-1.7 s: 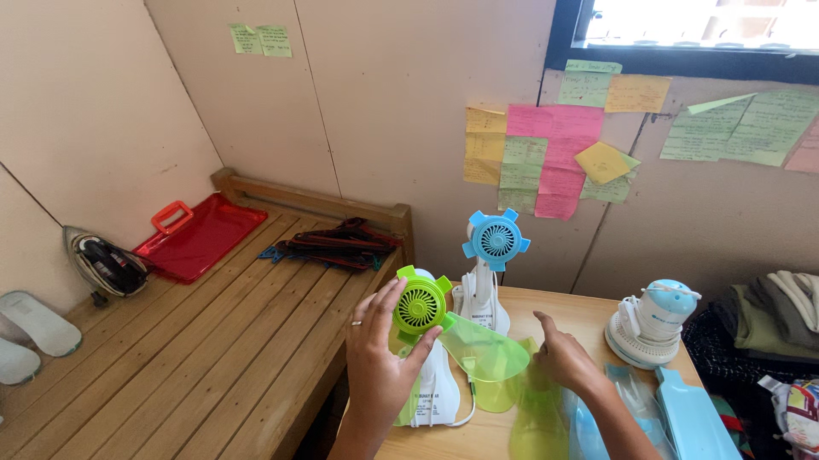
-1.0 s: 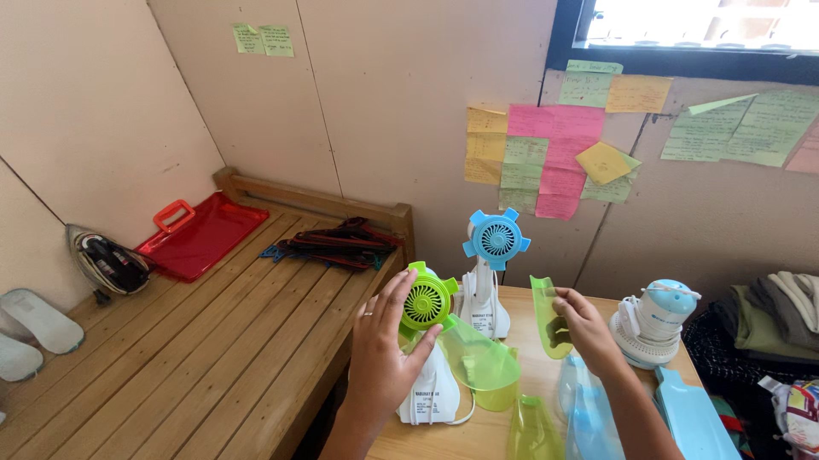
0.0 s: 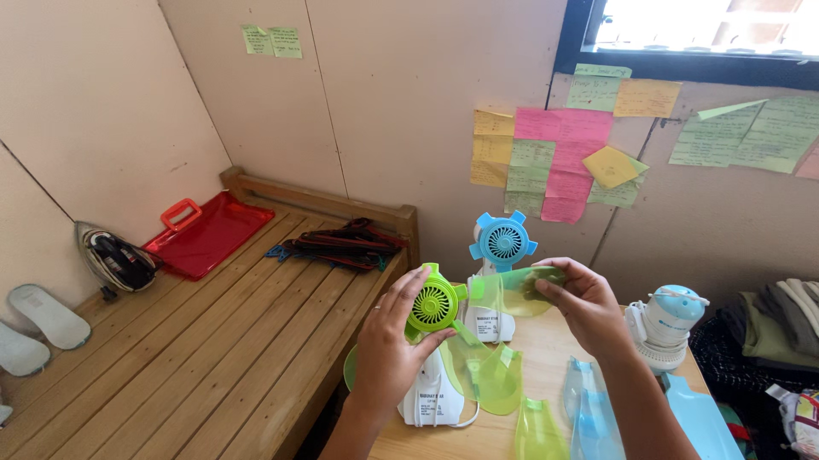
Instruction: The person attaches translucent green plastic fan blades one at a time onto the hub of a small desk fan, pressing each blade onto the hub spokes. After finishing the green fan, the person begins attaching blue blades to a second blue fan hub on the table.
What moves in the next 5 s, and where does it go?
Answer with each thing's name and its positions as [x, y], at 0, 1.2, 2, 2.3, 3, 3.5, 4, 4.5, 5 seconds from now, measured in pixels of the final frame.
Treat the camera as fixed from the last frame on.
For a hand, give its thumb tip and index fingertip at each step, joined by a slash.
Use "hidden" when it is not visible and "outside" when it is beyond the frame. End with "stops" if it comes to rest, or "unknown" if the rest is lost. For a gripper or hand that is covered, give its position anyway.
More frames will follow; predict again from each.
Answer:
translucent green fan blade: [520, 291] [517, 288] [515, 279] [515, 275] [513, 283] [509, 284] stops
right hand: [543, 283]/[538, 268] [539, 277]/[533, 262] [535, 269]/[532, 251] [534, 261]/[532, 243] [543, 274]/[537, 261] stops

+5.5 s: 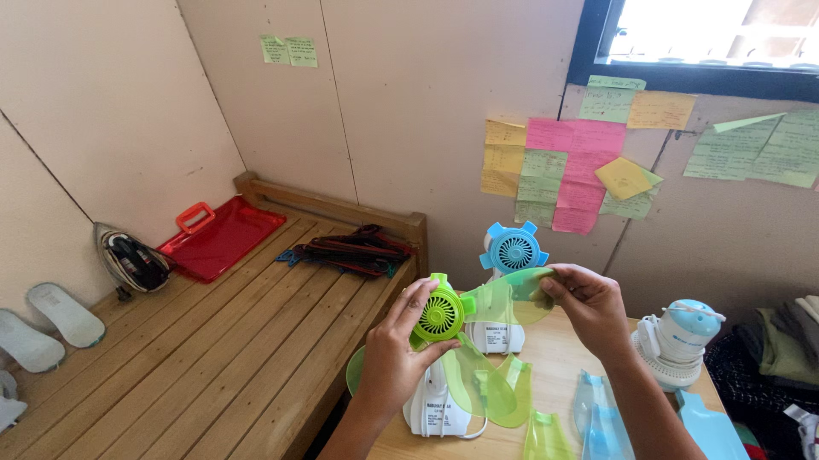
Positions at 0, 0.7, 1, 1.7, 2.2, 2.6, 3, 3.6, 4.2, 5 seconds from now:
translucent green fan blade: [512, 295] [507, 318] [501, 347] [497, 364] [493, 371] [483, 375] [486, 372] stops
translucent green fan blade: [511, 392] [511, 392] [511, 392] [511, 392] [511, 378] [516, 326] [553, 274] [521, 279] [515, 280] [514, 288]
left hand: [460, 347]/[435, 277] [447, 356]/[422, 274] [458, 346]/[420, 284] [457, 340]/[431, 287] [458, 343]/[444, 286] [457, 341]/[432, 285] [455, 340]/[421, 287] stops
right hand: [547, 285]/[541, 275] [547, 314]/[542, 305] [534, 360]/[543, 357] [507, 390]/[486, 362] [514, 370]/[490, 355] [522, 326]/[521, 318] [554, 285]/[572, 254] [531, 283]/[551, 246] [526, 285]/[548, 250] [560, 278]/[551, 262]

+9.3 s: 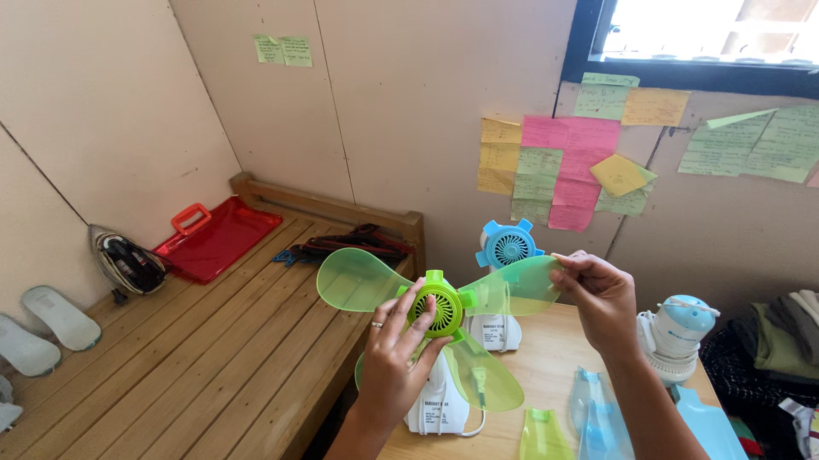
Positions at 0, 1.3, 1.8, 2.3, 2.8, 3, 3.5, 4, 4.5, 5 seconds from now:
white desk fan with green hub: [439, 332] [435, 332] [427, 337] [429, 335] [424, 336] [414, 336] [426, 336] [438, 333] stops
translucent green fan blade: [484, 374] [484, 374] [446, 395] [449, 398] [437, 405] [429, 406] stops
translucent green fan blade: [516, 286] [510, 289] [505, 323] [506, 325] [500, 334] [486, 329] [501, 341] [507, 353] [512, 359] [512, 359]
translucent green fan blade: [546, 438] [546, 438] [546, 438] [547, 447] [522, 433] [509, 391] [608, 270] [550, 252] [518, 262] [519, 264]
left hand: [447, 340]/[435, 299] [446, 340]/[436, 302] [447, 346]/[426, 297] [446, 339]/[433, 290] [443, 340]/[414, 286] [435, 335]/[393, 282] [439, 339]/[407, 284] [447, 341]/[432, 277] [452, 341]/[441, 280] [451, 342]/[442, 281]
right hand: [557, 275]/[556, 264] [546, 280]/[547, 269] [567, 319]/[549, 303] [541, 436]/[512, 424] [523, 414]/[516, 409] [529, 377]/[524, 372] [616, 292]/[613, 270] [539, 276]/[589, 215] [516, 278]/[553, 239] [515, 277]/[555, 242]

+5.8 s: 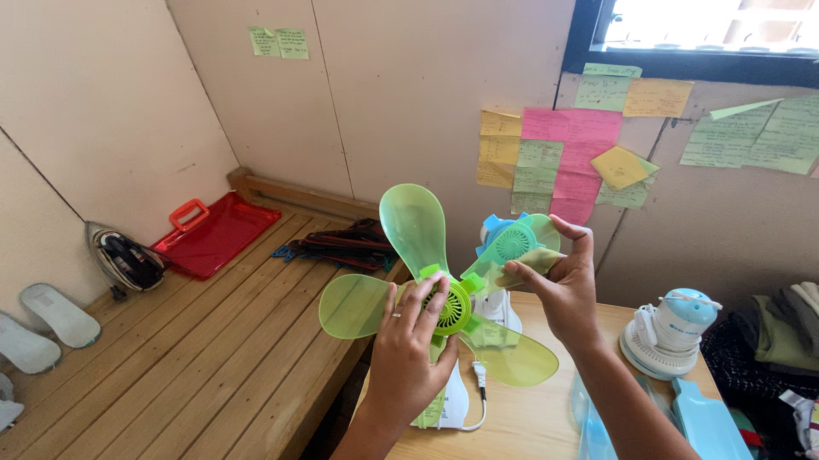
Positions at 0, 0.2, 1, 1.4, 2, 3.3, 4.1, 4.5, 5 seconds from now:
white desk fan with green hub: [447, 328] [446, 328] [448, 327] [447, 328] [445, 329] [434, 329] [420, 333] stops
translucent green fan blade: [431, 406] [431, 406] [431, 406] [431, 406] [431, 406] [398, 363] [387, 379] stops
translucent green fan blade: [513, 354] [513, 354] [513, 354] [513, 354] [513, 354] [490, 364] [483, 362] stops
translucent green fan blade: [517, 254] [516, 254] [516, 252] [514, 254] [512, 253] [508, 271] [489, 266] stops
left hand: [455, 337]/[445, 277] [454, 338]/[446, 277] [457, 336]/[448, 282] [455, 337]/[446, 284] [454, 336]/[443, 287] [420, 370]/[406, 335] [465, 371]/[433, 326] [461, 372]/[433, 333] [464, 377]/[438, 337]
right hand: [514, 266]/[550, 224] [523, 260]/[549, 223] [545, 246]/[549, 219] [543, 248]/[547, 221] [541, 249]/[544, 223] [539, 272]/[541, 249] [501, 346]/[496, 337] [474, 374]/[470, 359] [457, 366]/[453, 352]

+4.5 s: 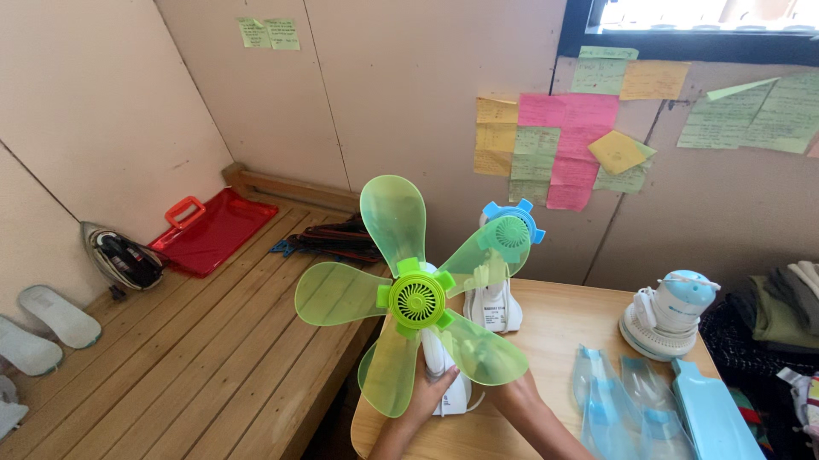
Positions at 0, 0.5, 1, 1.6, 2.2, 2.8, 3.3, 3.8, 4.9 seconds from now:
white desk fan with green hub: [422, 323] [425, 322] [410, 315] [412, 284] [408, 284] [403, 284] [406, 285] [411, 285] [416, 283]
translucent green fan blade: [390, 368] [392, 369] [388, 364] [391, 329] [387, 329] [382, 329] [388, 329] stops
translucent green fan blade: [485, 350] [487, 347] [474, 328] [467, 292] [464, 292] [457, 293] [461, 291] [465, 290] [473, 297]
translucent green fan blade: [490, 254] [490, 252] [462, 237] [455, 210] [450, 211] [441, 211] [445, 211] [450, 210] [467, 213]
white desk fan with blue hub: [502, 262] [502, 262] [502, 262] [502, 262] [499, 260] [529, 259] stops
left hand: [463, 360]/[434, 322] [466, 365]/[439, 327] [454, 346]/[432, 320] [449, 318]/[421, 279] [454, 320]/[423, 283] [458, 325]/[411, 282] [460, 326]/[419, 287] [461, 327]/[419, 284] [459, 328]/[430, 289]
right hand: [476, 362]/[472, 347] [458, 354]/[455, 341] [443, 389]/[438, 335] [431, 362]/[436, 296] [475, 269]/[506, 238] [503, 252]/[512, 243] [506, 265]/[514, 242] [514, 316]/[534, 305] [389, 278]/[382, 283]

